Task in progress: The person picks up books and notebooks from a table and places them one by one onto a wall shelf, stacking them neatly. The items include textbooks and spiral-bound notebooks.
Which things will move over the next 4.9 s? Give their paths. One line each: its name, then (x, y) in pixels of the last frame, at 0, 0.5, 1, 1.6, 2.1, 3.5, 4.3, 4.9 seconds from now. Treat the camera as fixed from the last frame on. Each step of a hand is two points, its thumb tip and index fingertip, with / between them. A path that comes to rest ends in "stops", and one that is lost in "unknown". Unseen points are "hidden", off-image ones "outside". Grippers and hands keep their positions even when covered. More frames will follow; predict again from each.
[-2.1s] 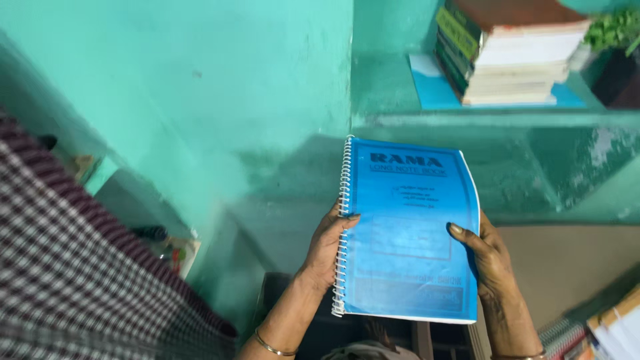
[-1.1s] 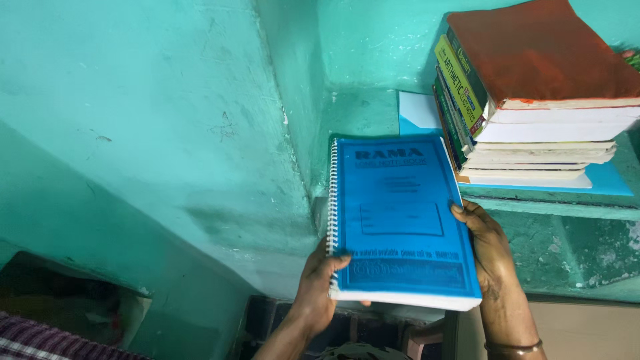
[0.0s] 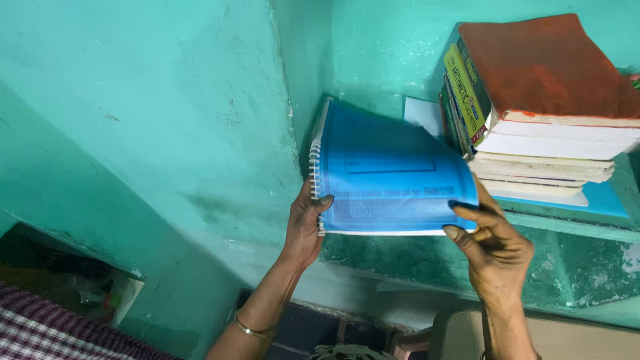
blue spiral notebook: (388, 170) (392, 159) (389, 151) (389, 143) (389, 143) (385, 138) (389, 172) (389, 172)
left hand: (331, 198)/(335, 175) (351, 196)/(325, 168) (357, 206)/(343, 179) (360, 190)/(342, 170) (357, 185)/(340, 167) (343, 178)/(332, 155) outside/(300, 334) outside
right hand: (449, 232)/(458, 214) (435, 228)/(440, 209) (425, 219)/(436, 197) (430, 206)/(439, 191) (430, 202)/(436, 189) (433, 195)/(444, 180) outside outside

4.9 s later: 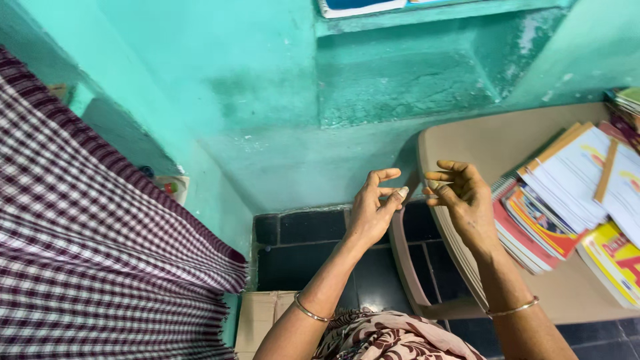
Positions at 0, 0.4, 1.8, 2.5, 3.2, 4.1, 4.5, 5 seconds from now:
left hand: (405, 192)/(396, 174) (510, 248)/(503, 225) outside outside (639, 270)/(628, 257) (497, 218)/(478, 209) (475, 207)/(460, 189) (488, 200)/(466, 192)
right hand: (436, 183)/(440, 166) (533, 235)/(532, 215) outside outside outside (507, 213)/(497, 193) (500, 219)/(490, 200) (512, 222)/(507, 209)

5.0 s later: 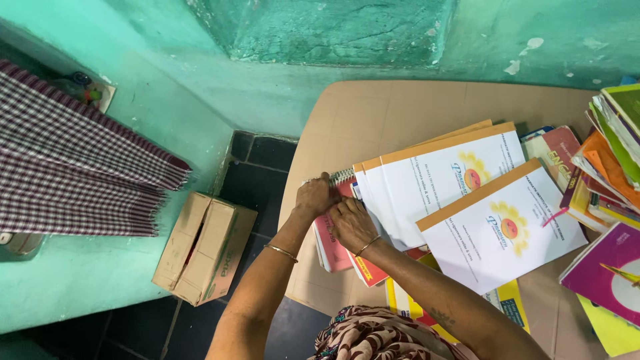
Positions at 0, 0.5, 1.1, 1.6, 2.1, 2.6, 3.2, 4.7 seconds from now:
pink spiral-bound coaching book: (334, 232) (332, 236) (259, 208) (262, 265) (230, 326) outside (88, 320) (97, 39)
left hand: (340, 197)/(324, 182) (341, 194)/(335, 181) (228, 209)/(204, 204) (203, 306)/(208, 295) outside/(184, 353) outside (41, 349)/(67, 345) (70, 58)/(84, 62)
right hand: (332, 229)/(335, 214) (335, 230)/(338, 222) (318, 231)/(321, 221) (308, 255)/(297, 240) (275, 316)/(269, 292) (196, 359)/(200, 336) (136, 288)/(144, 272) (168, 67)/(170, 45)

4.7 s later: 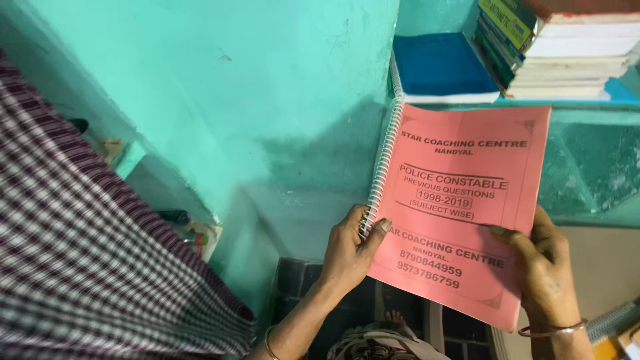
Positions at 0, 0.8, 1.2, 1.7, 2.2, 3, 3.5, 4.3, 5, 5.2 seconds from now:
pink spiral-bound coaching book: (456, 208) (449, 95) (447, 88) (450, 65) (449, 66) (449, 63) (446, 64) (444, 63) (445, 66) (448, 66)
left hand: (388, 222)/(380, 221) (409, 110)/(408, 119) (401, 102)/(401, 110) (421, 87)/(409, 76) (412, 100)/(404, 88) (391, 117)/(403, 100) (392, 113)/(400, 99) (390, 109)/(395, 95) (391, 108)/(393, 97) (396, 122)/(401, 94)
right hand: (508, 234)/(501, 209) (501, 109)/(496, 91) (492, 128)/(496, 109) (488, 98)/(497, 91) (479, 108)/(488, 100) (487, 107)/(489, 97) (482, 110)/(486, 99) (489, 110)/(500, 96) (490, 111)/(499, 106) (494, 110)/(502, 104)

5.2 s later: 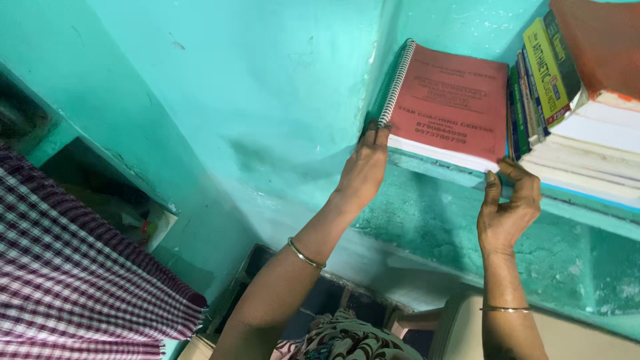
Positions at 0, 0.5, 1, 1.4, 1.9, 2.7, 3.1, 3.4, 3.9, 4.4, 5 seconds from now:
left hand: (373, 157)/(385, 126) (339, 247)/(335, 212) (331, 348)/(340, 302) outside outside outside outside outside outside outside outside
right hand: (490, 173)/(502, 170) (423, 260)/(437, 243) (384, 358)/(400, 339) outside outside outside outside outside outside outside outside

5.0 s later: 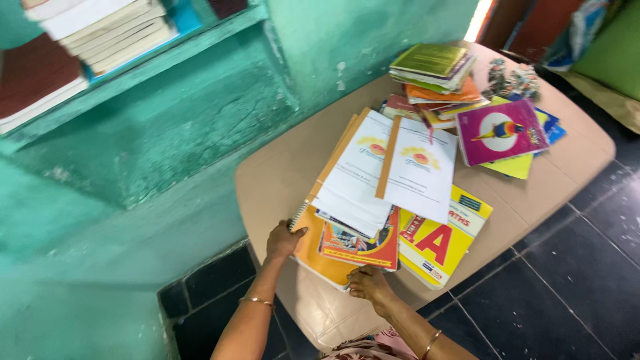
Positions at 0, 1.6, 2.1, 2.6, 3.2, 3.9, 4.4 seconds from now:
orange-yellow spiral notebook: (318, 246) (262, 248) (310, 246) (349, 254) (365, 281) (322, 315) outside
right hand: (354, 274)/(351, 275) (328, 265)/(316, 261) (367, 232)/(354, 222) (398, 234)/(378, 209) (414, 252)/(386, 228) (369, 281)/(346, 257) outside

